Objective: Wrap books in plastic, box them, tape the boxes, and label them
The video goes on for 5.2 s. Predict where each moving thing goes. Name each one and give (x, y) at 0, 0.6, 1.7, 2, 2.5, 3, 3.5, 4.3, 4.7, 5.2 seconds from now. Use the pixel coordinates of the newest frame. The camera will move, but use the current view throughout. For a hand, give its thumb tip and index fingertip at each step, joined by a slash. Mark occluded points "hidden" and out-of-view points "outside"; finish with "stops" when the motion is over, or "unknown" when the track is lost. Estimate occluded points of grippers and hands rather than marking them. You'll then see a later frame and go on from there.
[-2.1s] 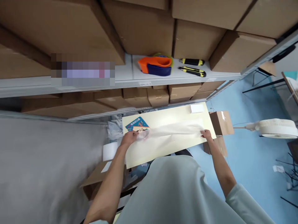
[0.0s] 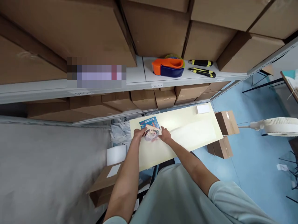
small blue illustrated book: (151, 128) (175, 116) (203, 127) (202, 128) (203, 128) (204, 127) (205, 128) (193, 131) (195, 131) (192, 134)
left hand: (146, 125)/(144, 124) (173, 117)/(168, 113) (196, 129)/(193, 128) (196, 131)/(193, 129) (197, 133)/(194, 130) (197, 133)/(195, 130) (199, 130)/(197, 128) (182, 134)/(183, 132) (185, 134)/(185, 133) (184, 136)/(183, 133)
right hand: (158, 136)/(160, 129) (176, 122)/(174, 117) (209, 127)/(206, 126) (211, 126)/(209, 127) (210, 126)/(209, 126) (208, 126)/(208, 127) (206, 129)/(206, 128) (196, 130)/(195, 129) (199, 131)/(198, 129) (193, 136)/(191, 133)

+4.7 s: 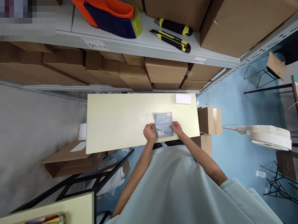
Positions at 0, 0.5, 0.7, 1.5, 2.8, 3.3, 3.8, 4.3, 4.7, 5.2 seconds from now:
translucent plastic wrap sheet: (142, 128) (140, 129) (140, 130) (150, 128) (144, 129) (145, 127) (151, 128) stops
small blue illustrated book: (163, 124) (155, 127) (149, 128) (155, 126) (145, 129) (145, 128) (152, 127) stops
black and yellow utility knife: (172, 40) (172, 40) (172, 40) (172, 40) (172, 40) (172, 40) (172, 40) (172, 40) (165, 40) (151, 117)
left hand: (153, 126)/(155, 124) (149, 128)/(150, 124) (140, 130)/(140, 126) (149, 131)/(147, 125) (136, 132)/(137, 129) (141, 131)/(141, 127) (145, 117)/(145, 111) (157, 57)/(163, 44) (158, 66)/(163, 49) (133, 126)/(137, 122)
right hand: (170, 125)/(171, 123) (155, 130)/(156, 126) (153, 130)/(151, 127) (161, 131)/(162, 129) (148, 132)/(155, 127) (150, 130)/(154, 128) (159, 117)/(162, 111) (168, 47)/(168, 37) (168, 46)/(169, 40) (151, 122)/(153, 118)

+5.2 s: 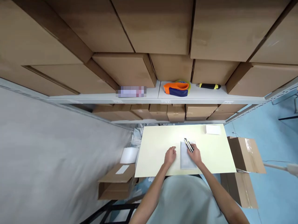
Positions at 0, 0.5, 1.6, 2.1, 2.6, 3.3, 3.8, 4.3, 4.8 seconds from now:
translucent plastic wrap sheet: (186, 156) (186, 156) (188, 152) (190, 153) (190, 153) (190, 153) (190, 153) (190, 152) (193, 153)
black and yellow utility knife: (189, 145) (188, 147) (180, 150) (182, 174) (191, 174) (207, 94) (211, 91) stops
left hand: (175, 152)/(177, 148) (178, 146)/(178, 148) (178, 144)/(177, 147) (180, 143)/(178, 147) (180, 151)/(180, 151) (205, 109)/(206, 106) (185, 141)/(185, 139) (186, 157)/(184, 154) (191, 158)/(189, 154)
right hand: (189, 149)/(190, 145) (188, 151)/(189, 144) (181, 155)/(180, 146) (183, 182)/(182, 170) (191, 181)/(193, 171) (211, 98)/(210, 93) (212, 110)/(209, 105) (197, 154)/(197, 152) (194, 154)/(196, 152)

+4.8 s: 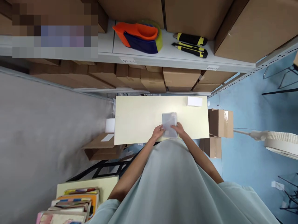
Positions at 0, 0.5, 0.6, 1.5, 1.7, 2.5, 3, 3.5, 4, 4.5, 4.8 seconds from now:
translucent plastic wrap sheet: (169, 124) (162, 128) (160, 129) (134, 122) (134, 115) (118, 136) (117, 132) (120, 113) (124, 110) stops
small blue illustrated book: (169, 124) (162, 129) (160, 129) (133, 123) (134, 115) (118, 136) (117, 132) (120, 112) (124, 110) stops
left hand: (167, 129)/(166, 126) (141, 122)/(154, 126) (141, 124)/(150, 127) (125, 128)/(131, 124) (132, 127)/(133, 122) (98, 134)/(115, 130) (99, 130)/(113, 127) (111, 116)/(113, 111) (112, 113)/(113, 110) (85, 160)/(93, 156) outside
right hand: (170, 126)/(173, 124) (163, 133)/(164, 127) (161, 136)/(162, 127) (137, 127)/(147, 117) (119, 134)/(130, 123) (120, 124)/(127, 125) (117, 129)/(125, 125) (118, 109)/(123, 110) (123, 110)/(128, 109) (109, 147)/(116, 138) (78, 210)/(84, 196)

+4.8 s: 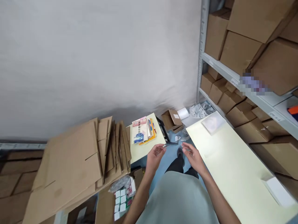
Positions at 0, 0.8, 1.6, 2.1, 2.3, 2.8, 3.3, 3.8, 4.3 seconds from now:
brown folding cardboard box: (68, 167) (68, 167) (57, 181) (128, 126) (164, 123) (227, 157) (243, 159) (239, 164) (237, 166)
left hand: (166, 148)/(164, 146) (48, 206)/(60, 199) (41, 220)/(35, 221) (96, 155)/(103, 146) (134, 142)/(140, 135) (213, 146)/(209, 137) (235, 131)/(233, 127) (235, 131)/(232, 129) unknown
right hand: (184, 149)/(182, 144) (78, 183)/(86, 177) (45, 192)/(67, 184) (129, 177)/(141, 170) (198, 196)/(205, 188) outside outside outside/(283, 213) outside/(292, 214)

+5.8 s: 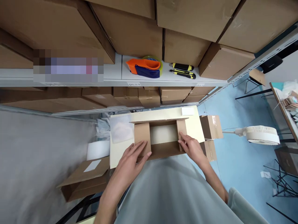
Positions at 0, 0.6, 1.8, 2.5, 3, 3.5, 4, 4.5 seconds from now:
brown folding cardboard box: (162, 137) (160, 135) (162, 135) (161, 136) (156, 137) (155, 141) (151, 146) (151, 146)
orange and blue tape dispenser: (145, 67) (145, 67) (145, 67) (145, 67) (145, 67) (140, 67) (142, 76) (154, 142)
left hand: (149, 154)/(147, 142) (144, 141)/(130, 128) (144, 138)/(138, 128) (147, 137)/(140, 128) (144, 135)/(138, 127) (145, 135)/(139, 127) (124, 94)/(107, 76) (122, 158)/(124, 149)
right hand: (180, 140)/(177, 133) (182, 136)/(186, 123) (184, 129)/(186, 122) (184, 129)/(184, 123) (171, 110)/(174, 98) (138, 75)/(146, 64) (139, 87)/(148, 78) (154, 155)/(157, 144)

